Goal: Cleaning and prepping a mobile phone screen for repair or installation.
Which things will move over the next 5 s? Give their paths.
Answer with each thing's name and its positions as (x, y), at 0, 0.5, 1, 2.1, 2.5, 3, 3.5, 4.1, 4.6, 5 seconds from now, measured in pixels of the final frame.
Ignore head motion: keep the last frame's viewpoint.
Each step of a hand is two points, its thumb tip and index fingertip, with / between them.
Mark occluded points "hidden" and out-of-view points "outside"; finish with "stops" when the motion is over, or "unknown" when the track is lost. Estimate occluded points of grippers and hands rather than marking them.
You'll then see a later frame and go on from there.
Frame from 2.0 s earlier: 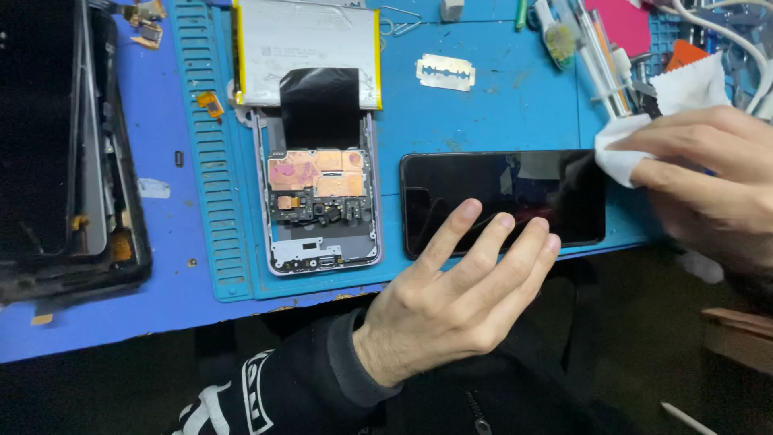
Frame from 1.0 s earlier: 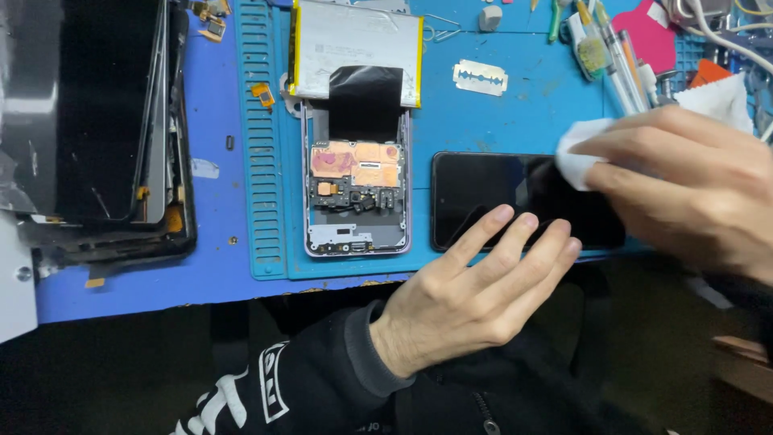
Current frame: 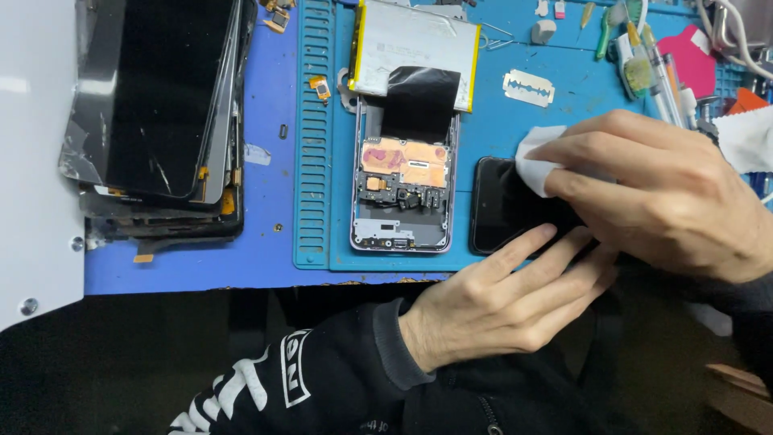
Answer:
white cleaning wipe: (537, 158) (570, 160) (608, 159) (576, 159) (577, 162) (556, 162) (562, 194) (562, 204) (558, 199) (573, 195)
left hand: (571, 296)/(599, 263) (573, 295)/(604, 265) (579, 296)/(606, 265) (576, 296)/(605, 263) (574, 299)/(600, 265) (575, 300)/(602, 266) (564, 283)/(576, 252) (569, 303)/(577, 261) (559, 294)/(573, 260) (563, 293)/(575, 255)
right hand: (584, 194)/(559, 163) (602, 187)/(577, 170) (626, 187)/(595, 165) (603, 191)/(573, 167) (612, 201)/(589, 171) (597, 194)/(577, 173) (600, 249)/(568, 205) (589, 234)/(561, 203) (577, 228)/(549, 195) (595, 221)/(567, 193)

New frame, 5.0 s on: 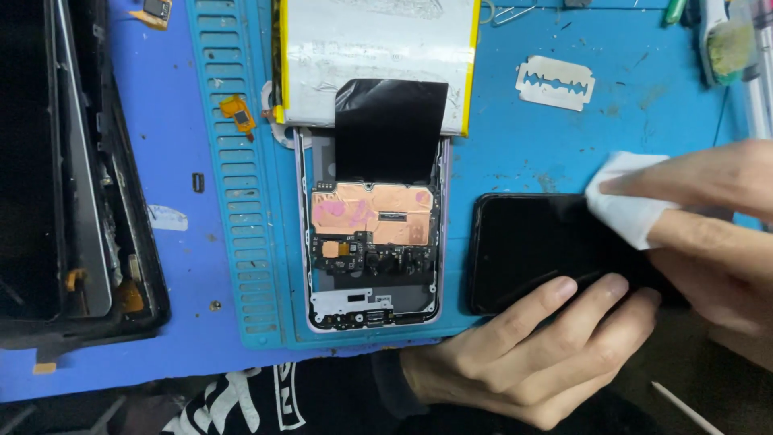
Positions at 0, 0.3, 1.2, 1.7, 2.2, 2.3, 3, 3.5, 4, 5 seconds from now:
white cleaning wipe: (624, 198) (606, 201) (580, 200) (546, 202) (512, 211) (504, 264) (531, 195) (533, 211) (520, 265) (527, 230)
left hand: (591, 353)/(616, 299) (596, 358)/(625, 308) (591, 370)/(612, 328) (599, 377)/(624, 335) (583, 402)/(609, 380) (578, 384)/(570, 370) (559, 366)/(577, 341) (563, 362)/(584, 337) (561, 360)/(588, 339) (550, 333)/(579, 319)
right hand: (647, 231)/(617, 201) (615, 245)/(584, 213) (593, 234)/(565, 219) (601, 281)/(568, 228) (568, 333)/(514, 250) (554, 336)/(498, 251) (557, 317)/(523, 233) (546, 331)/(514, 242) (557, 353)/(509, 277) (535, 331)/(499, 268)

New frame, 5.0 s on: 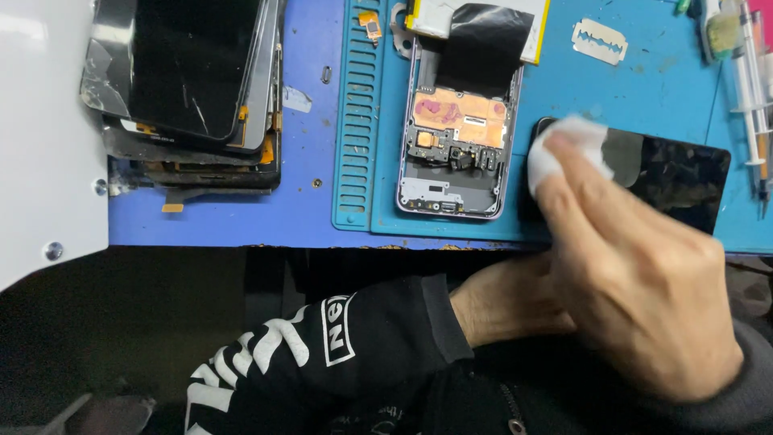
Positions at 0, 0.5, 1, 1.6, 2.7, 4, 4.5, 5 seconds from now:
white cleaning wipe: (565, 147) (561, 176) (555, 144) (557, 201) (573, 182) (626, 239) (708, 277) (708, 354)
left hand: (563, 314)/(587, 299) (560, 309)/(579, 298) (576, 313)/(599, 290) (563, 306)/(580, 286) (487, 275)/(498, 265) (615, 376)/(652, 385) (648, 295)/(681, 277) (676, 379)/(709, 382)
right hand: (568, 229)/(546, 174) (568, 236)/(550, 179) (567, 221)/(547, 167) (577, 263)/(554, 218) (578, 250)/(565, 191) (633, 295)/(625, 253) (747, 365)/(772, 310) outside

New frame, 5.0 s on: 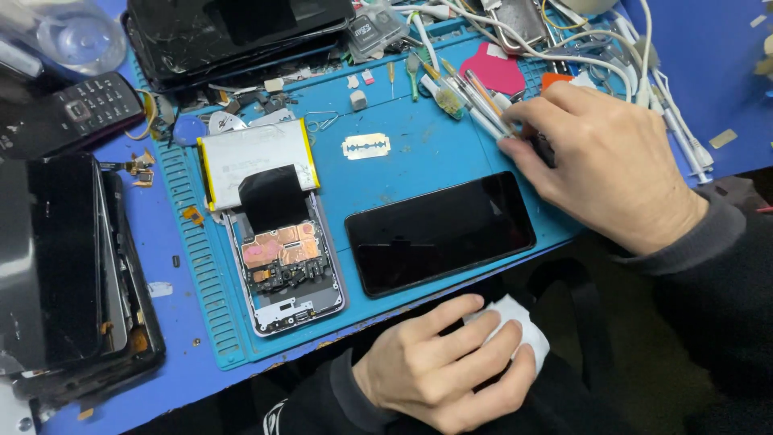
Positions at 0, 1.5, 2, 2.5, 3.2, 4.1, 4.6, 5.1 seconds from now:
white cleaning wipe: (517, 329) (502, 305) (465, 311) (450, 307) hidden hidden hidden hidden
metal scalpel tool: hidden hidden hidden (443, 162) (384, 167) (408, 163) (398, 168) (407, 150)
white cloth with zigzag edges: (585, 82) (586, 87) (495, 107) hidden hidden hidden hidden hidden
black tweezers: (542, 145) (606, 75) (499, 97) hidden hidden hidden hidden hidden
left hand: (509, 360)/(521, 352) (486, 319)/(496, 297) (460, 317)/(460, 308) (456, 344)/(451, 319) (454, 342)/(450, 320) stops
right hand: (507, 146)/(516, 120) (644, 96)/(646, 75) unknown

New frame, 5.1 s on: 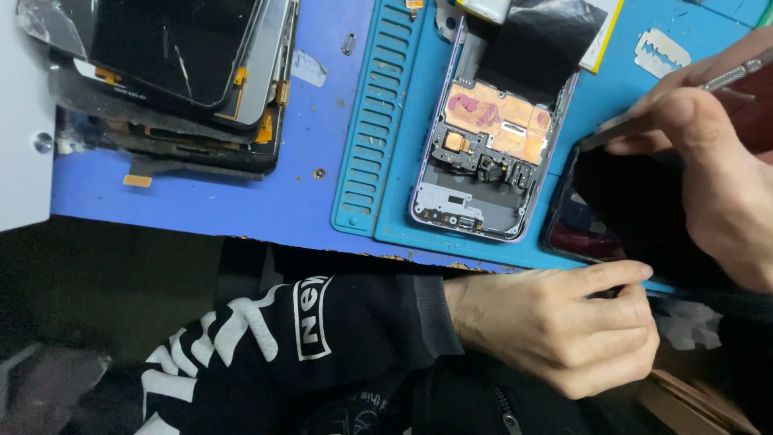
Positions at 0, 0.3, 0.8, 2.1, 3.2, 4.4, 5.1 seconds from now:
metal scalpel tool: (682, 97) (673, 112) (681, 94) (661, 132) (650, 169) (710, 165) (679, 168)
left hand: (634, 349)/(629, 326) (633, 346)/(626, 324) (635, 348)/(627, 324) (627, 343)/(619, 322) (618, 349)/(613, 327) (599, 331)/(606, 322) (598, 322)/(604, 315)
right hand: (662, 111)/(629, 126) (660, 111)/(621, 119) (667, 111)/(631, 124) (645, 136)/(622, 139) (632, 182)/(624, 182) (662, 177)/(717, 146) (644, 168)/(645, 163)

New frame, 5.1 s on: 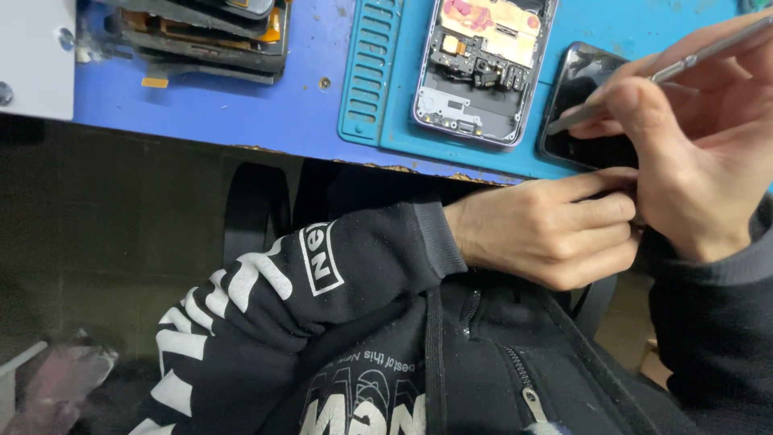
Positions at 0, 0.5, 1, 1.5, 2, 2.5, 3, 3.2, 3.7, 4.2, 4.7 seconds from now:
white cleaning wipe: hidden hidden hidden hidden hidden hidden (637, 238) (641, 247) (658, 254) (659, 250) (651, 254)
metal scalpel tool: (664, 73) (665, 72) (666, 82) (661, 89) (661, 89) (665, 97) outside (772, 250) outside outside outside
left hand: (598, 240)/(603, 232) (593, 250)/(605, 237) (601, 251)/(608, 235) (596, 248)/(604, 233) (593, 247)/(610, 233) (594, 252)/(604, 234) (607, 244)/(629, 238) (617, 241)/(636, 234) (630, 243)/(654, 241) (631, 239)/(660, 239) (625, 246)/(652, 242)
right hand: (633, 75)/(632, 76) (631, 83)/(635, 90) (629, 89)/(642, 86) (624, 98)/(641, 90) (622, 103)/(635, 94) (625, 104)/(633, 110) outside/(746, 180) outside/(751, 256) (762, 244)/outside (751, 247)/(765, 249) (760, 235)/outside

